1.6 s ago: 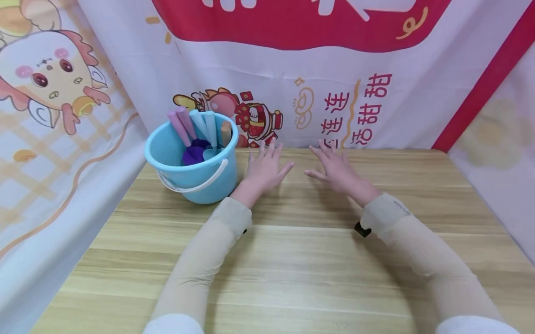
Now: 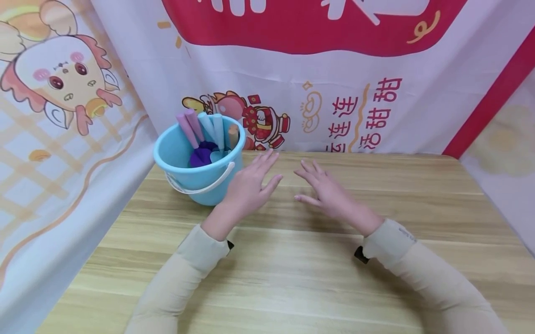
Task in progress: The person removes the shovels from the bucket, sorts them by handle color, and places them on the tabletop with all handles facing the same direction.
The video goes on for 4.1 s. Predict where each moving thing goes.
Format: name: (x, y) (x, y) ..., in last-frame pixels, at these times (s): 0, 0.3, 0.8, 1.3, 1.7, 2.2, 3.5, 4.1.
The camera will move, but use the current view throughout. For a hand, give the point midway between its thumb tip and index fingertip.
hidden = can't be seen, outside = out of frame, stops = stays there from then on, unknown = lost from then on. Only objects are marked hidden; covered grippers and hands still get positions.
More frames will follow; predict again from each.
left hand: (277, 165) (271, 164) (252, 158) (225, 147) (186, 133) (155, 132) (153, 145) (149, 146)
right hand: (290, 182) (287, 182) (280, 173) (270, 168) (266, 163) (255, 159) (233, 155) (229, 159)

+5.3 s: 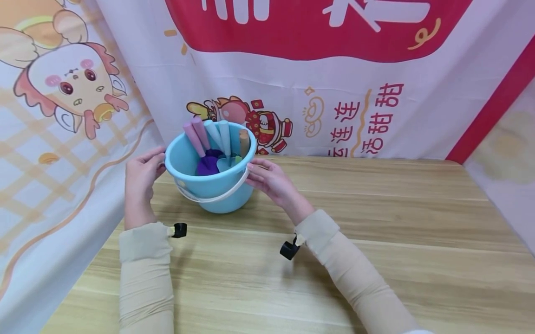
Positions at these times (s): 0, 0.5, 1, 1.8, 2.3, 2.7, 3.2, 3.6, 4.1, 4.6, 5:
light blue plastic bucket: (213, 171) (216, 172) (219, 173) (228, 174) (233, 175) (238, 176) (243, 176) (247, 176) (253, 177) (257, 179) (260, 180)
left hand: (162, 150) (164, 149) (172, 150) (180, 150) (186, 151) (190, 151) (196, 152) (201, 152) (204, 154) (208, 156) (212, 156)
right hand: (245, 163) (248, 164) (254, 164) (264, 167) (271, 169) (277, 169) (283, 168) (288, 167) (294, 167) (298, 168) (301, 169)

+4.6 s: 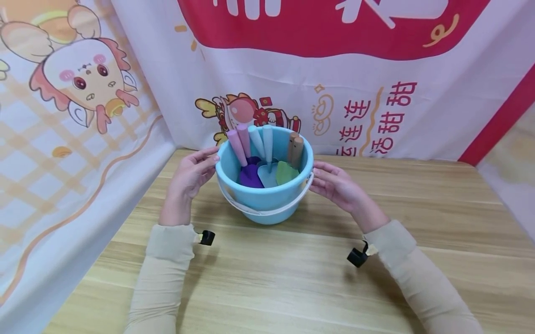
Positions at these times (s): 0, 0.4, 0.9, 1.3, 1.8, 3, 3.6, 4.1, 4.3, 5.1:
light blue plastic bucket: (265, 177) (268, 178) (273, 180) (276, 180) stops
left hand: (217, 152) (220, 153) (224, 155) (225, 156) (226, 156) (228, 156) (233, 152) (239, 151) (239, 154) unknown
right hand: (307, 167) (310, 168) (315, 170) (319, 172) (320, 174) (331, 162) (318, 149) (309, 147) (306, 148) (302, 147)

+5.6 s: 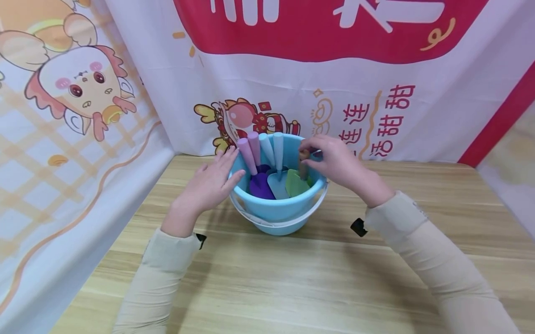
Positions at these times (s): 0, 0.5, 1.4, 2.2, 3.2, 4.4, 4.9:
green shovel with wooden handle: (302, 173) (300, 174) (299, 166) (311, 154) (339, 141) (379, 132) (389, 139)
right hand: (296, 158) (293, 159) (305, 138) (333, 127) (377, 111) (430, 110) (436, 121)

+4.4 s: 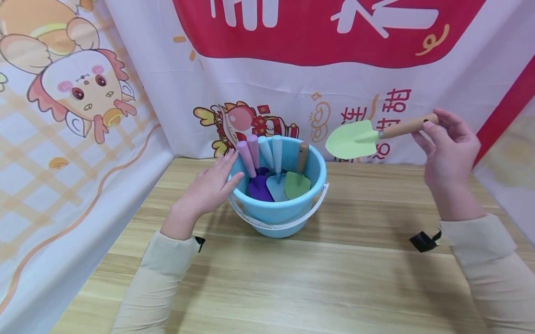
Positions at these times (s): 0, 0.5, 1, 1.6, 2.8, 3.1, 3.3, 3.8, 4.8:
green shovel with wooden handle: (376, 135) (389, 142) (387, 156) (377, 169) (372, 180) (372, 180) stops
right hand: (425, 113) (431, 124) (423, 141) (406, 156) (397, 169) (397, 171) (397, 171) (399, 176) (401, 178)

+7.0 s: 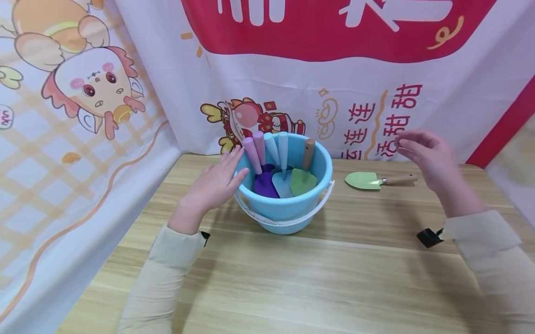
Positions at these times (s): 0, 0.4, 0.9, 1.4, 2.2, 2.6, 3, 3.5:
right hand: (393, 138) (363, 141) (328, 145) (313, 145) (304, 145) (298, 147) (295, 151) (295, 152)

